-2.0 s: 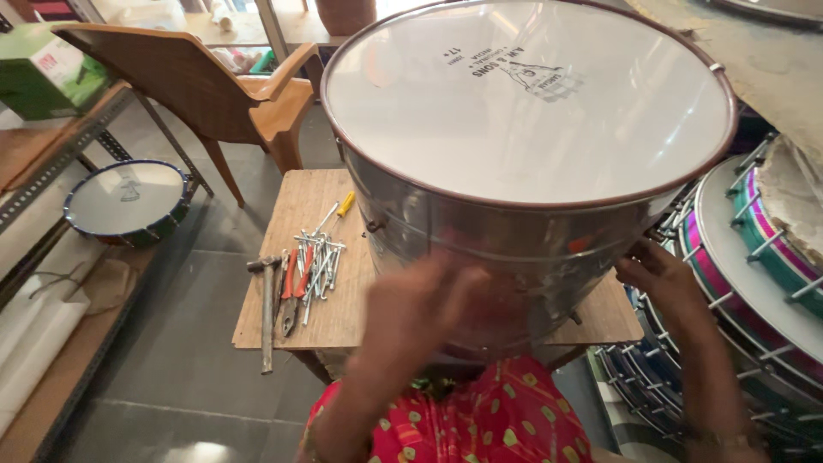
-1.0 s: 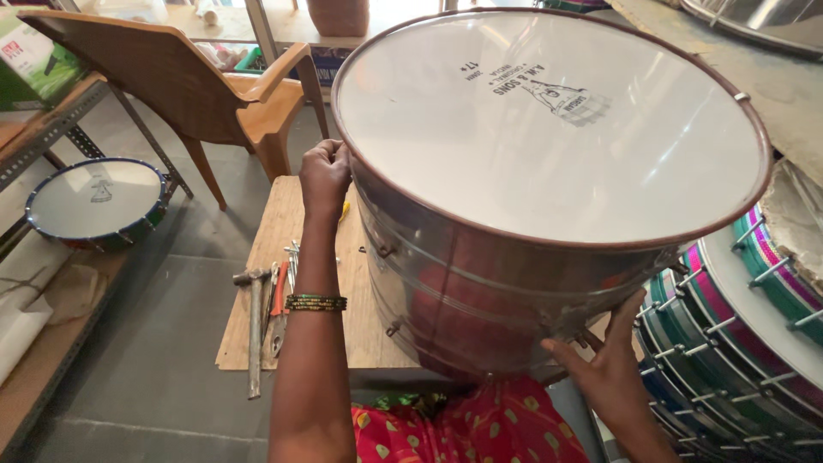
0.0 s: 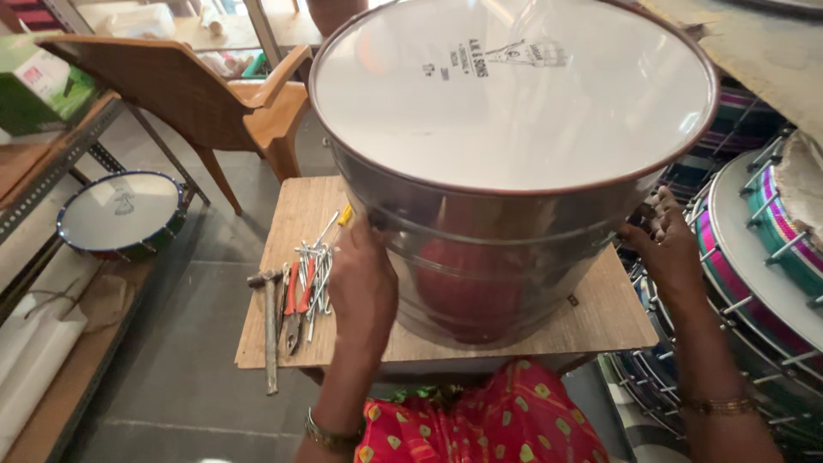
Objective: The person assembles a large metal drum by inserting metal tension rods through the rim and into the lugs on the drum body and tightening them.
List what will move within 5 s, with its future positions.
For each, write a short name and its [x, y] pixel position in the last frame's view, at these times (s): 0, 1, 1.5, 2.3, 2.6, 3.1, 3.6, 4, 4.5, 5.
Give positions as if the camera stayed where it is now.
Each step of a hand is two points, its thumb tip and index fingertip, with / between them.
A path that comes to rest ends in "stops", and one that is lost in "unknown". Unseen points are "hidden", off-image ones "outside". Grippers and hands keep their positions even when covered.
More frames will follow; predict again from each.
large steel drum with white head: [504, 165] [505, 166] [494, 168] [491, 154] [494, 156] [491, 160] [498, 168] stops
hooked metal tension rod: hidden hidden hidden hidden hidden hidden hidden [308, 316] [318, 314] [284, 312]
left hand: [377, 238]/[366, 221] [433, 259]/[461, 298] [566, 267]/[617, 289] [405, 246]/[426, 264] [427, 247]/[439, 269] [433, 248]/[450, 278] [217, 328]/[250, 321] [303, 340]/[302, 338] [312, 341]/[308, 343] [290, 312]/[293, 314]
right hand: [625, 231]/[661, 190] [616, 280]/[635, 230] [670, 187]/[637, 177] [600, 256]/[597, 251] [599, 253]/[584, 257] [595, 246]/[582, 270] [631, 245]/[619, 265] [630, 252]/[617, 272] [640, 258]/[621, 278] [617, 246]/[601, 269]

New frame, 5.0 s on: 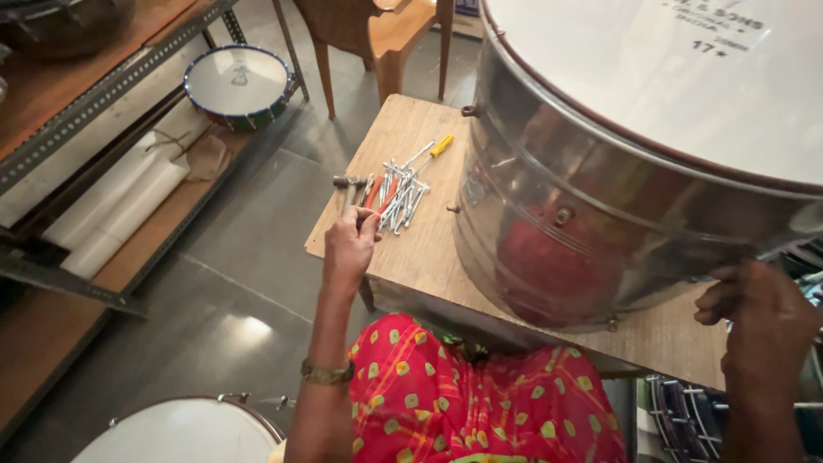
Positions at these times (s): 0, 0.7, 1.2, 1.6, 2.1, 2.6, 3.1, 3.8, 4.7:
hooked metal tension rod: [369, 212] [566, 302] outside [806, 7] [772, 3] outside outside outside outside
left hand: [375, 214]/[376, 217] [554, 292]/[569, 265] outside outside outside/[801, 22] outside outside outside outside
right hand: [756, 265]/[719, 283] [588, 356]/[566, 344] outside [799, 113]/[784, 98] [804, 105]/[804, 91] outside/[803, 99] [814, 96]/[794, 100] outside outside

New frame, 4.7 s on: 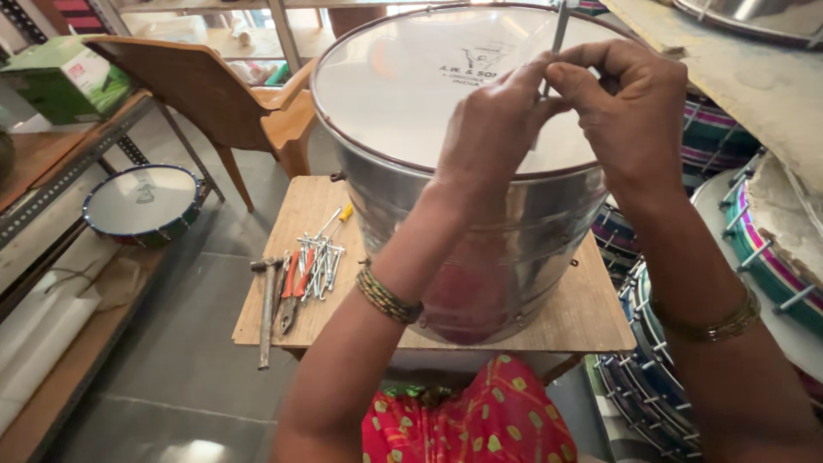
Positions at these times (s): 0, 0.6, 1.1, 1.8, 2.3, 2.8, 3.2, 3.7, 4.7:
hooked metal tension rod: [553, 62] [656, 58] [652, 64] [804, 63] [766, 140] [624, 210] [619, 206] [604, 208] hidden
left hand: [570, 94]/[553, 38] [357, 87]/[354, 55] [348, 107]/[369, 107] [390, 175]/[385, 151] [426, 188]/[415, 159] [546, 190]/[547, 168] [545, 184]/[548, 164] [547, 184]/[551, 165] [607, 171]/[591, 167]
right hand: [555, 70]/[558, 67] [656, 55]/[649, 61] [649, 56]/[647, 76] outside/[800, 60] [776, 138]/[748, 139] [619, 216]/[620, 212] [614, 205]/[620, 205] [600, 205]/[610, 205] [592, 235]/[590, 236]

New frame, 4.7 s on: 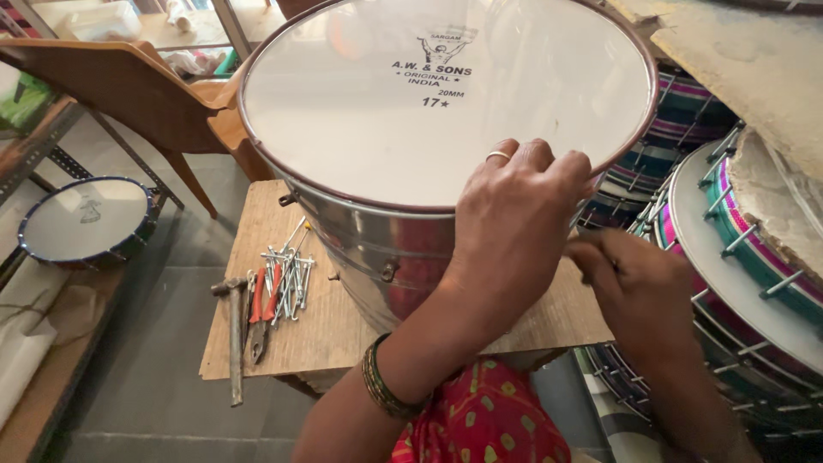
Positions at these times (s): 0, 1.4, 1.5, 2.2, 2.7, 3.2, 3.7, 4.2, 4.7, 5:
large steel drum with white head: [444, 167] [418, 164] [419, 163] [420, 161] [423, 162] stops
left hand: [585, 185]/[566, 181] [582, 185]/[552, 181] [583, 184]/[551, 182] [584, 184]/[554, 182] [584, 185]/[554, 185] [580, 182]/[551, 184] [581, 186]/[547, 188] [582, 183]/[554, 185] stops
right hand: [573, 246]/[570, 246] [543, 279]/[525, 269] [544, 280]/[525, 267] [532, 284]/[522, 266] [534, 293]/[522, 280] [524, 285]/[534, 267] [535, 278]/[538, 276] [529, 278]/[541, 271] [521, 279]/[533, 284] [535, 281]/[543, 268]

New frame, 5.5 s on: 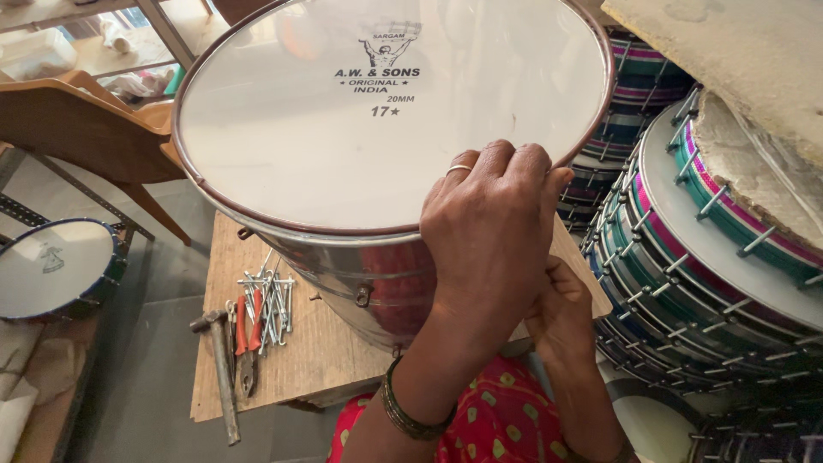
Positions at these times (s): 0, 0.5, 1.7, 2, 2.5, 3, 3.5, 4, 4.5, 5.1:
right hand: [532, 268]/[526, 260] [529, 274]/[513, 262] [515, 272]/[524, 270] [512, 273]/[521, 269] [518, 272]/[531, 261] [509, 269]/[524, 263] [520, 273]/[545, 257] [520, 273]/[561, 249] [535, 254]/[632, 198] [543, 253]/[627, 169]

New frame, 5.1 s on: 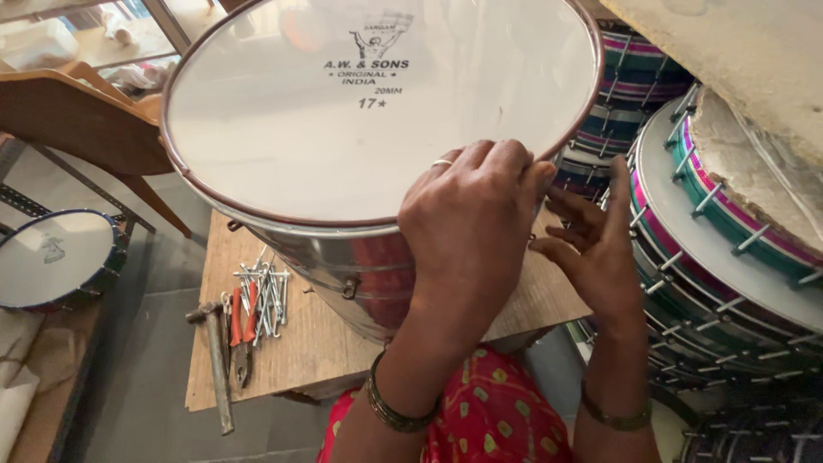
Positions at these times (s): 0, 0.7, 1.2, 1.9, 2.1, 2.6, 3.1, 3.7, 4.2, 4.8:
left hand: [549, 170]/[520, 178] [545, 170]/[519, 174] [546, 164]/[517, 175] [541, 164]/[514, 173] [542, 165]/[512, 174] [542, 166]/[514, 172] [542, 164]/[514, 172] [545, 166]/[513, 162] stops
right hand: [532, 244]/[616, 160] [514, 254]/[601, 166] [499, 264]/[550, 219] [505, 260]/[562, 223] [508, 257]/[556, 225] [508, 255]/[554, 226] [516, 252]/[548, 228] [508, 252]/[521, 242] [506, 253]/[517, 258] [508, 251]/[522, 255]

